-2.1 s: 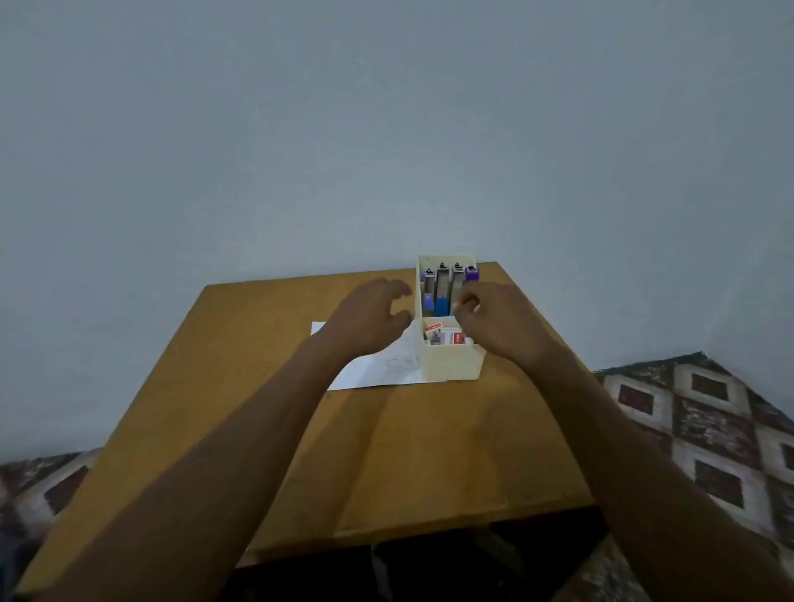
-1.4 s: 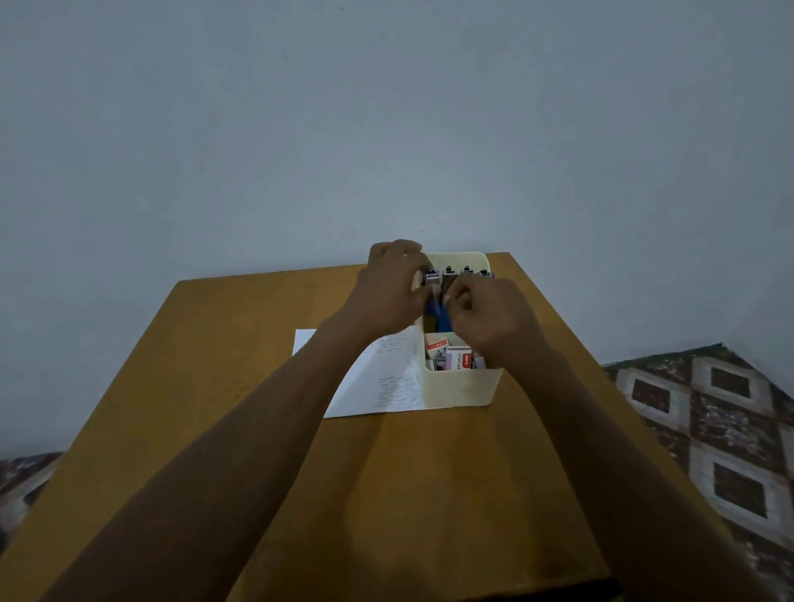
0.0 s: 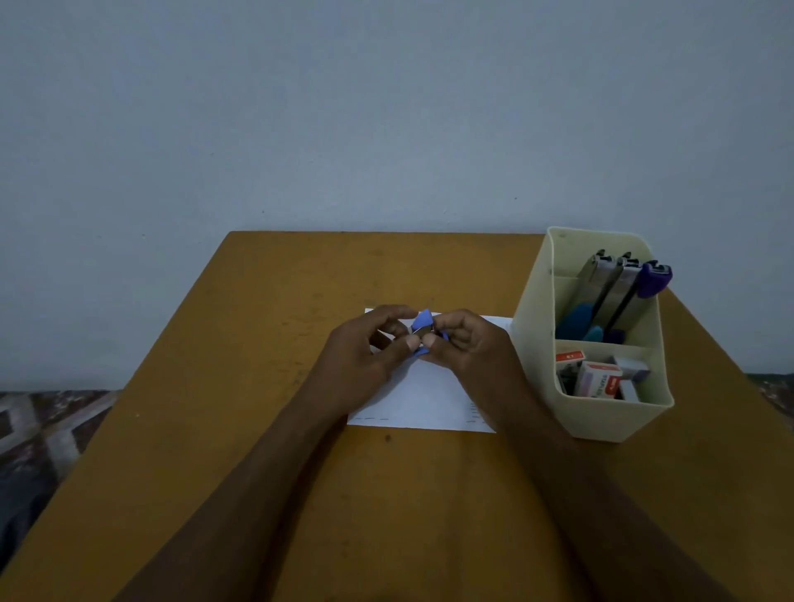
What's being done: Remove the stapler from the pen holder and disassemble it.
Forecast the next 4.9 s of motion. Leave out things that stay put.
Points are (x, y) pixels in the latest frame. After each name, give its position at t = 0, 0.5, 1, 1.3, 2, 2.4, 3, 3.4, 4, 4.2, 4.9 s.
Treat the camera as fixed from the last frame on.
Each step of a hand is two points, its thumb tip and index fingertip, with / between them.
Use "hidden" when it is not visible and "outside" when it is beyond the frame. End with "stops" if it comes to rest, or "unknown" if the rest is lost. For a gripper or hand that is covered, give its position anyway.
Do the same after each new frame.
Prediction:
small blue stapler: (423, 330) (427, 329) (430, 330) (425, 338) (419, 348) (417, 351) (413, 349) (417, 348) (416, 352) (416, 351) (403, 342)
left hand: (412, 335)/(418, 310) (417, 329)/(428, 322) (418, 331)/(423, 299) (419, 329)/(422, 302) (416, 337)/(417, 322) (414, 339)/(419, 323) (412, 340)/(417, 312) (411, 334)/(417, 311) (421, 338)/(414, 335) (420, 337)/(414, 332) (388, 319)/(392, 302)
right hand: (425, 338)/(424, 328) (429, 328)/(434, 324) (440, 319)/(433, 310) (433, 326)/(428, 321) (423, 332)/(420, 333) (420, 336)/(420, 340) (420, 337)/(420, 329) (420, 340)/(422, 331) (421, 341)/(421, 335) (421, 341)/(423, 336) (424, 334)/(426, 330)

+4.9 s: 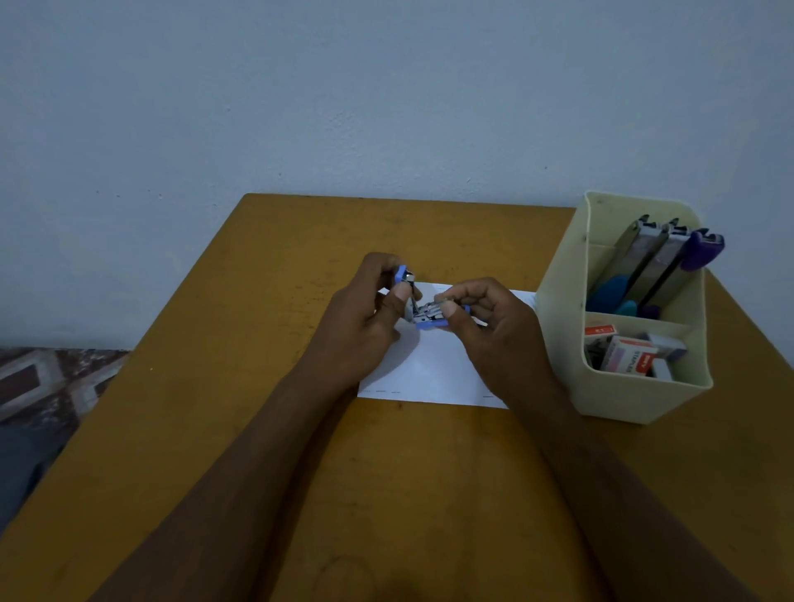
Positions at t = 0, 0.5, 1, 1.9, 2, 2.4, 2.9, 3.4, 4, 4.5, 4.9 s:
small blue stapler: (419, 309) (426, 309) (429, 313) (426, 308) (426, 303) (420, 318) (411, 304) (399, 305) (415, 321) (421, 330) (421, 330)
short gray staple strip: hidden hidden hidden hidden hidden (424, 356) (423, 355) (434, 328) (445, 319) (448, 318) (521, 344)
left hand: (405, 283)/(410, 267) (405, 293)/(404, 287) (388, 324)/(425, 306) (414, 312)/(410, 320) (414, 306)/(410, 311) (416, 317)/(415, 314) (408, 295)/(407, 278) (399, 284)/(395, 268) (396, 296)/(403, 298) (394, 290)/(397, 282) (478, 301)/(485, 300)
right hand: (442, 302)/(444, 297) (460, 300)/(454, 292) (462, 303)/(454, 291) (452, 306)/(451, 285) (450, 305)/(453, 285) (464, 320)/(460, 289) (414, 359)/(415, 334) (436, 326)/(433, 322) (450, 315)/(442, 308) (447, 326)/(445, 309) (527, 342)/(525, 336)

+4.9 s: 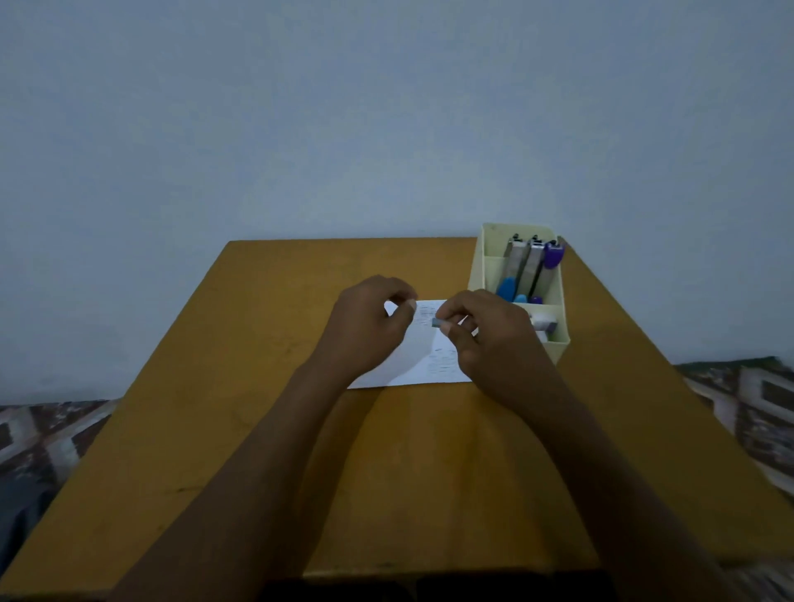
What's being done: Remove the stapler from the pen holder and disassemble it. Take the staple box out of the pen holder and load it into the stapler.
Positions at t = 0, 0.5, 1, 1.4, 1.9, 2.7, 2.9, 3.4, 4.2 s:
short gray staple strip: (438, 323) (687, 381) hidden hidden hidden hidden hidden hidden hidden
white and red staple box: (538, 333) (538, 333) (538, 333) (538, 333) (529, 331) (514, 329) (505, 299) (392, 296) (405, 308)
left hand: (409, 299)/(415, 299) (637, 342)/(641, 347) outside outside (684, 357)/(684, 366) (466, 296)/(477, 298) (445, 289)/(456, 290) (387, 319)/(385, 288) (386, 320)/(390, 291)
right hand: (441, 321)/(440, 318) (690, 372)/(689, 374) outside outside (715, 409)/(703, 412) (508, 323)/(507, 306) (504, 276)/(509, 273) (408, 279)/(415, 282) (421, 300)/(417, 305)

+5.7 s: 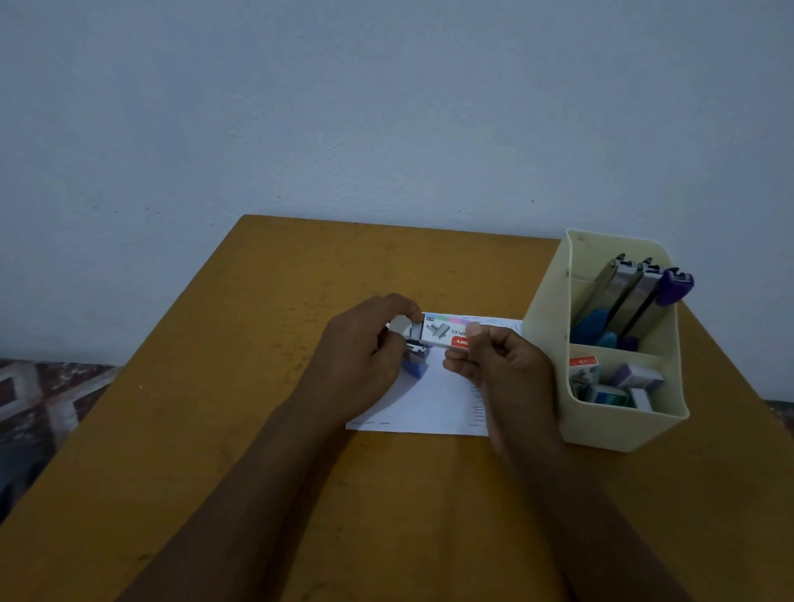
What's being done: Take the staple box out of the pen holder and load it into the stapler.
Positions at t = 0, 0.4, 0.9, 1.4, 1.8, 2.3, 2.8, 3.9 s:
silver staple strip: hidden hidden (417, 321) (405, 311) (416, 315) (422, 327) (435, 334) (442, 337)
left hand: (393, 328)/(422, 316) (416, 326)/(425, 318) (407, 317)/(409, 314) (392, 304)/(405, 292) (400, 312)/(407, 298) (409, 326)/(418, 314) (404, 355)/(413, 323) (402, 349)/(415, 341)
right hand: (473, 321)/(461, 329) (475, 319)/(465, 327) (475, 320)/(467, 329) (476, 322)/(476, 307) (463, 338)/(477, 316) (418, 348)/(429, 324) (433, 337)/(438, 320) (449, 328)/(446, 323)

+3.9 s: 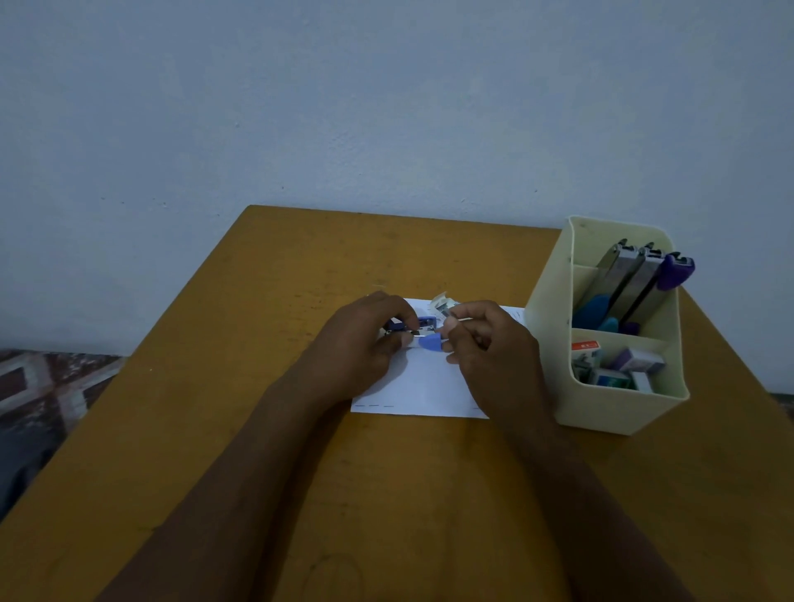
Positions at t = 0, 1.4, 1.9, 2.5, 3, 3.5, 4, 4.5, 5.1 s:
small blue stapler: (418, 333) (427, 332) (417, 329) (399, 323) (402, 322) (405, 323) (404, 322) stops
silver staple strip: (444, 323) (447, 315) (437, 323) (428, 332) (421, 335) (422, 336) (421, 336) (421, 337) hidden
left hand: (405, 334)/(418, 327) (416, 328)/(426, 306) (408, 315)/(419, 308) (379, 296)/(402, 296) (387, 296)/(403, 296) (391, 296)/(407, 295) (390, 294)/(406, 294) (390, 294)/(404, 294) (382, 291)/(399, 290)
right hand: (452, 313)/(448, 309) (448, 313)/(445, 312) (444, 318)/(442, 317) (432, 333)/(431, 326) (433, 335)/(432, 333) (435, 339)/(436, 342) (435, 338)/(435, 338) (430, 339)/(437, 319) (426, 345)/(423, 329)

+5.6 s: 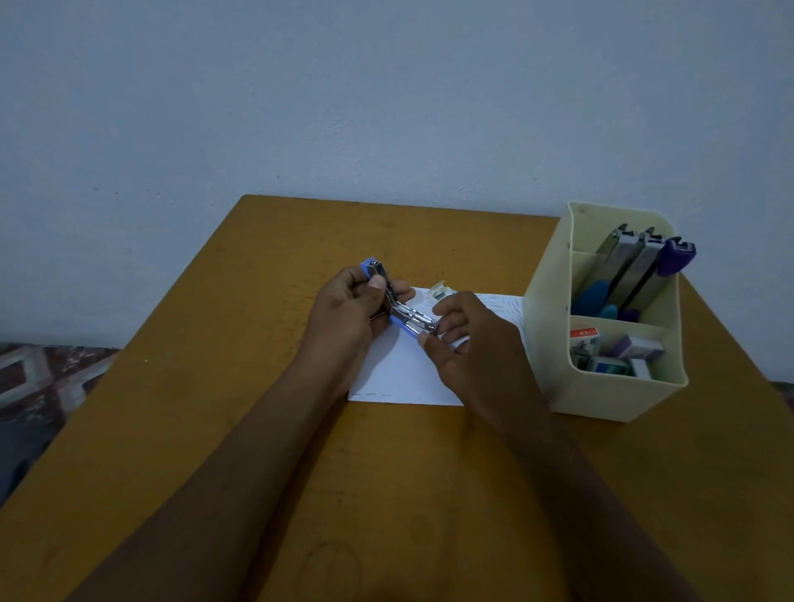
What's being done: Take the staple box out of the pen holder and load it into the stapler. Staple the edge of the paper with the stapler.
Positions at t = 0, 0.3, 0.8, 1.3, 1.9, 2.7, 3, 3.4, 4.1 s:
small blue stapler: (395, 307) (401, 305) (432, 315) (411, 297) (339, 293) (342, 292) (351, 297) stops
left hand: (377, 277)/(392, 275) (389, 278)/(401, 273) (427, 318)/(433, 306) (410, 306)/(408, 305) (342, 303)/(340, 302) (351, 297)/(348, 285) (355, 301)/(355, 288) (356, 310)/(363, 270) (370, 308)/(369, 283)
right hand: (415, 333)/(431, 310) (435, 320)/(437, 314) (443, 317)/(438, 306) (442, 300)/(445, 289) (405, 305)/(420, 279) (395, 288)/(406, 282) stops

